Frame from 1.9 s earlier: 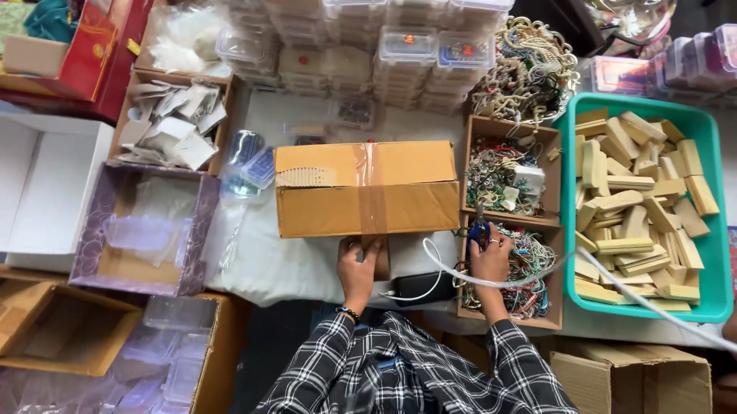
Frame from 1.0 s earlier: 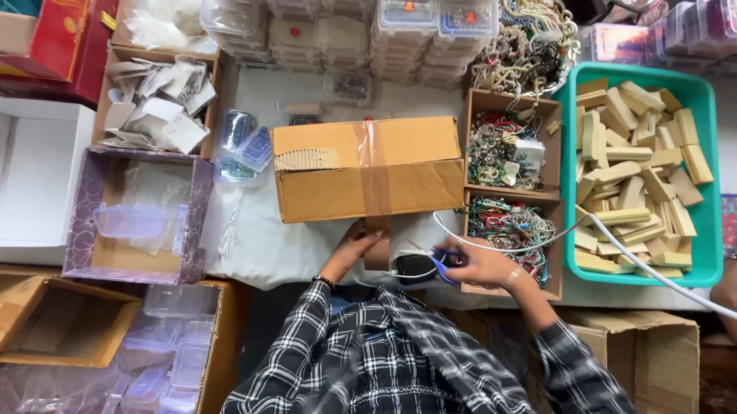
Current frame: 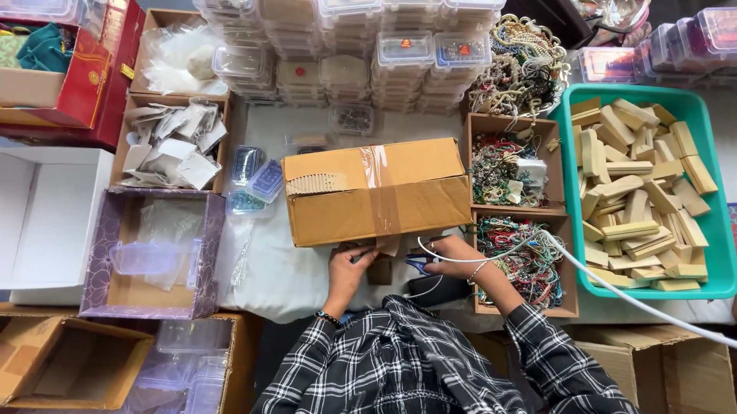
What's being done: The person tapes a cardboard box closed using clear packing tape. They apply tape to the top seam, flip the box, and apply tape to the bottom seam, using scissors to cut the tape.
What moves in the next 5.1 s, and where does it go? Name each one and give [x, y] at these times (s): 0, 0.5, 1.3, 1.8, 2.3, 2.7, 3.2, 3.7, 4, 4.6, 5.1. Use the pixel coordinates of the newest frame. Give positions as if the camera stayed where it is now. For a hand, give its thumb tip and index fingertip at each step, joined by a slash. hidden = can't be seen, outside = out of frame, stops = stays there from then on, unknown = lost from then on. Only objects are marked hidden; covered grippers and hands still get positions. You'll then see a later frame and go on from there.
roll of brown packing tape: [379, 270] [380, 264] [391, 264] [392, 267] [402, 278] [416, 313] [520, 229] [486, 184] [463, 175] [446, 176] [368, 201]
blue-handled scissors: [415, 260] [501, 293] [525, 233] [534, 240] stops
left hand: [378, 254]/[374, 249] [380, 244]/[373, 245] [370, 259]/[364, 283] [397, 289]/[392, 281] [426, 312]/[404, 292] [410, 353]/[401, 329] [542, 240]/[523, 233] [542, 169]/[497, 175] [512, 162]/[473, 169] [487, 156]/[455, 157] [378, 172]/[358, 190]
right hand: [430, 269]/[425, 255] [508, 309]/[498, 278] [520, 246]/[529, 241] [426, 304]/[420, 286] [427, 252]/[421, 249] [570, 243]/[564, 237] [486, 179]/[486, 183] [451, 199]/[453, 199] [482, 222]/[473, 213] [409, 233]/[444, 199] [433, 231]/[445, 213]

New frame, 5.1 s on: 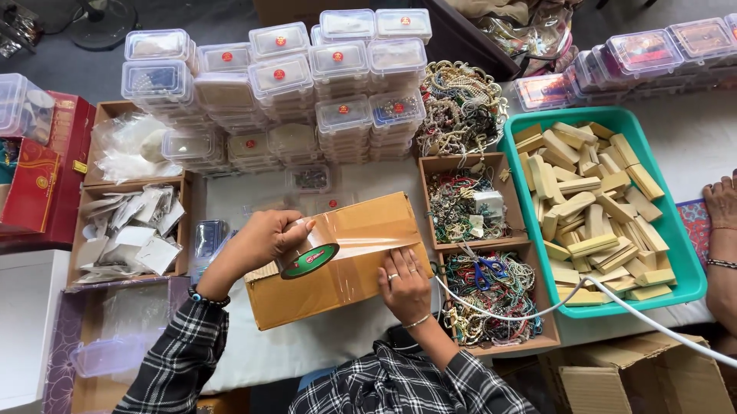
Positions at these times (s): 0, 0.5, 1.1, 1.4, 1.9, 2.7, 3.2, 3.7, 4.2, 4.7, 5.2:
brown cardboard box: [340, 262] [340, 262] [340, 262] [340, 262] [340, 262] [340, 262] [335, 228] [363, 212] [355, 209] [359, 218] [359, 218]
roll of brown packing tape: [306, 251] [313, 262] [319, 252] [316, 253] [204, 288] [249, 282] [254, 285] [319, 307] [312, 307] [317, 313] [305, 303]
left hand: [310, 223]/[295, 242] [319, 239]/[310, 246] [334, 231]/[318, 241] [310, 252]/[301, 257] [230, 272]/[221, 273] [261, 268]/[254, 249] [271, 267]/[261, 230] [323, 285]/[296, 247] [326, 311]/[319, 283] [324, 293]/[332, 279] [311, 301]/[269, 272]
right hand: [380, 269]/[389, 250] [373, 260]/[403, 220] [317, 285]/[347, 228] [320, 284]/[346, 229] [316, 282]/[344, 229] [260, 302]/[291, 245] [359, 257]/[403, 243] [399, 224]/[436, 206] [321, 240]/[341, 208] [318, 321]/[319, 289] [493, 307]/[504, 294]

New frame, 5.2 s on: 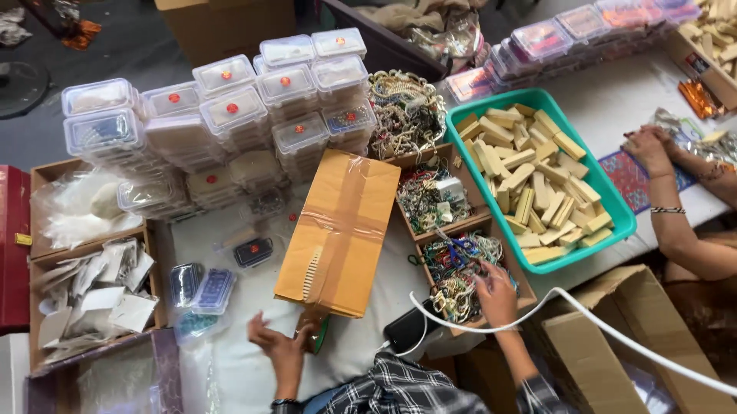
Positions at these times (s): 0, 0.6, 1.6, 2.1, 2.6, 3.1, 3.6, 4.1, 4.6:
brown cardboard box: [339, 232] [334, 228] [340, 223] stops
blue-handled scissors: [454, 247] [443, 239] [453, 345] [389, 358] [368, 360] [365, 358] [359, 365] [340, 329] [336, 325]
left hand: [311, 325]/[262, 310] [297, 304]/[298, 264] [315, 295]/[303, 264] [324, 293]/[295, 263] [336, 294]/[296, 263] [320, 293]/[299, 265] [306, 287]/[294, 265] [305, 310]/[298, 294] [313, 305]/[310, 295]
right hand: [476, 279]/[481, 265] [449, 244]/[449, 223] [465, 348]/[475, 309] [400, 370]/[393, 329] [372, 371]/[369, 334] [372, 369]/[369, 333] [368, 367]/[363, 333] [358, 335]/[358, 309] [354, 332]/[352, 310]

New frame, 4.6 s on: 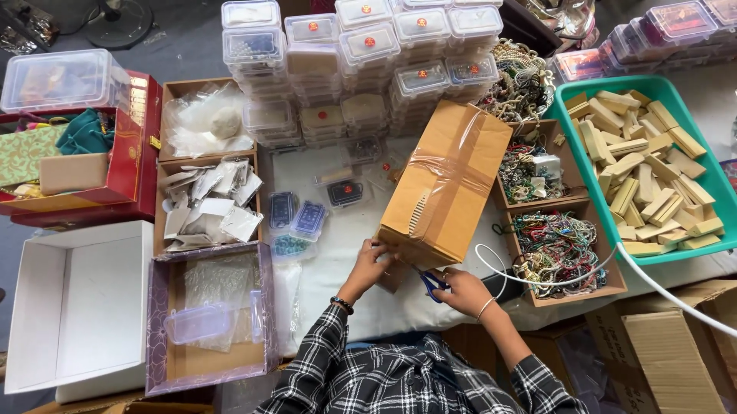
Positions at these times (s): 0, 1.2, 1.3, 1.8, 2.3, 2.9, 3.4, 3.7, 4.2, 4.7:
blue-handled scissors: [428, 281] [418, 279] [419, 276] [417, 284] [419, 294] [402, 304] [402, 303] [404, 304] [405, 308] [406, 316]
left hand: [398, 259]/[394, 249] [391, 258]/[395, 252] [389, 256]/[393, 248] [396, 260]/[395, 254] [391, 251]/[386, 247] [407, 245]/[371, 203] [421, 247]/[387, 199] [408, 238]/[391, 213] [415, 244]/[404, 214] [424, 248]/[410, 219]
right hand: [434, 293]/[432, 273] [421, 293]/[419, 270] [423, 291]/[420, 270] [423, 296]/[416, 276] [424, 306]/[418, 285] [410, 314]/[401, 292] [411, 314]/[402, 292] [412, 313]/[403, 292] [415, 317]/[404, 297] [416, 325]/[405, 306]

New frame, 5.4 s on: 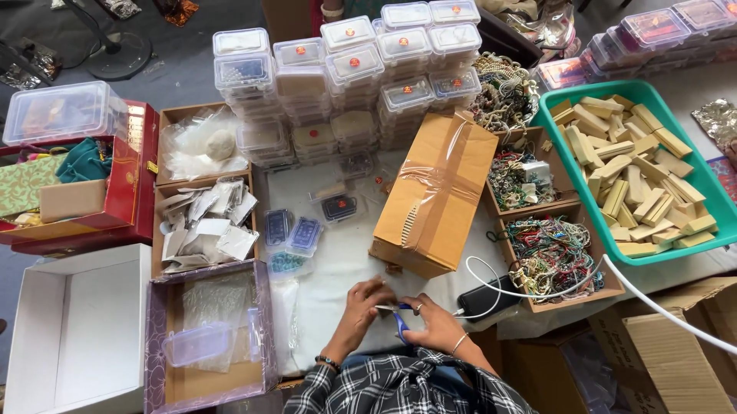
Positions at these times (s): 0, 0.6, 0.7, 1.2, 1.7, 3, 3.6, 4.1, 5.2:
brown cardboard box: [434, 193] [434, 193] [434, 193] [446, 197] [437, 208] [413, 270] [410, 278] stops
roll of brown packing tape: [378, 296] [357, 282] [304, 279] stops
blue-handled scissors: [398, 317] [561, 312] [574, 291] [544, 253] [528, 259] stops
left hand: [374, 303]/[379, 281] [420, 288]/[366, 257] [449, 293]/[382, 257] [458, 280]/[413, 250] [410, 275]/[389, 271] [449, 279]/[418, 243] [450, 293]/[403, 251] [470, 230]/[469, 225] [458, 225]/[447, 214]
right hand: [406, 332]/[401, 303] [557, 322]/[563, 322] [566, 298]/[575, 300] [543, 262]/[544, 259] [497, 154]/[496, 144] [495, 220]/[502, 218] [496, 221]/[493, 210] [498, 210]/[484, 212] [468, 246]/[466, 242]

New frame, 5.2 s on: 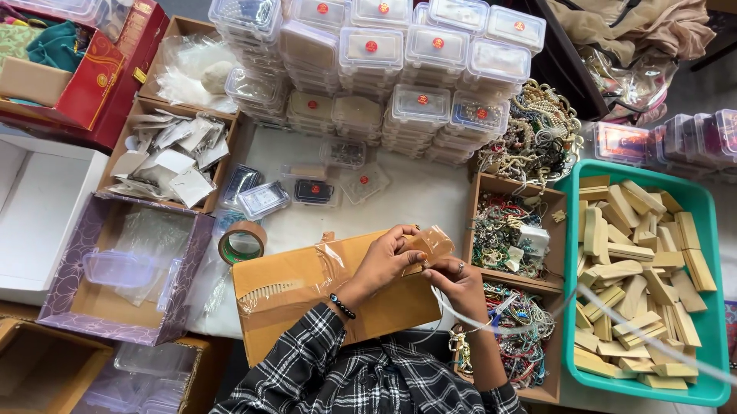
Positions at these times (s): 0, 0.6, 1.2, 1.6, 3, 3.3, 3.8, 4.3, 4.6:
left hand: [423, 253]/[420, 233] [426, 260]/[415, 246] [428, 270]/[425, 253] [434, 267]/[434, 257] [459, 263]/[467, 230] [395, 281]/[399, 235] [409, 274]/[421, 226] [414, 271]/[437, 245] [413, 268]/[424, 256]
right hand: [426, 276]/[427, 270] [441, 267]/[441, 263] [484, 254]/[489, 254] [504, 257]/[513, 253] [490, 256]/[490, 251] [494, 257]/[495, 254] [507, 279]/[506, 272] [500, 266]/[501, 260] [494, 264]/[496, 259]

